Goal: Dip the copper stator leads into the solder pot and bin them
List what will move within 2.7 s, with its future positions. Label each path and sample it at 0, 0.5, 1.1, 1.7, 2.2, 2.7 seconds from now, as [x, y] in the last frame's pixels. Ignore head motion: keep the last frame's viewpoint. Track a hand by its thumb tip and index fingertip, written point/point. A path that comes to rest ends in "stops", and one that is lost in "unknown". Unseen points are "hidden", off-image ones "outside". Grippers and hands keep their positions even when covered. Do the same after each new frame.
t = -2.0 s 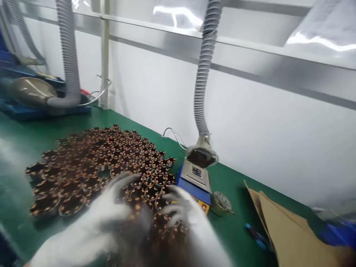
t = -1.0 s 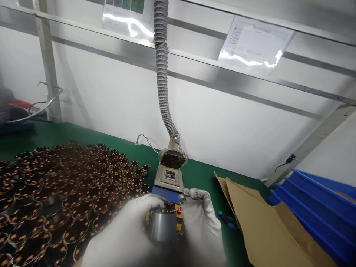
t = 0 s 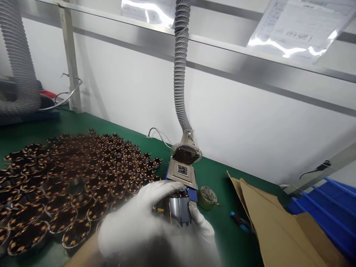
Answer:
copper-wound stator with steel shell: [179, 208] [181, 206] [170, 213] [176, 215] [167, 215] [167, 218]
left hand: [174, 229]/[181, 189] [170, 230]/[180, 179] [170, 193]/[168, 189] [149, 173]/[152, 163] [164, 187]/[161, 185] [141, 166]/[144, 165]
right hand: [191, 202]/[177, 197] [197, 195]/[172, 196] [176, 221]/[167, 195] [167, 224]/[182, 202] [169, 223]/[179, 201] [165, 221]/[178, 198]

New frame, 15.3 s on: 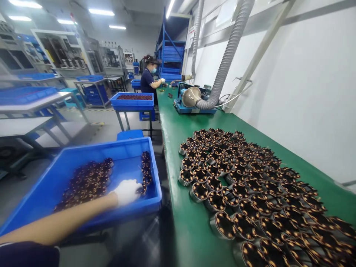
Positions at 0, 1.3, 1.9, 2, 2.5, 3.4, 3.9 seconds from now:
left hand: [138, 196]/[142, 192] outside unknown

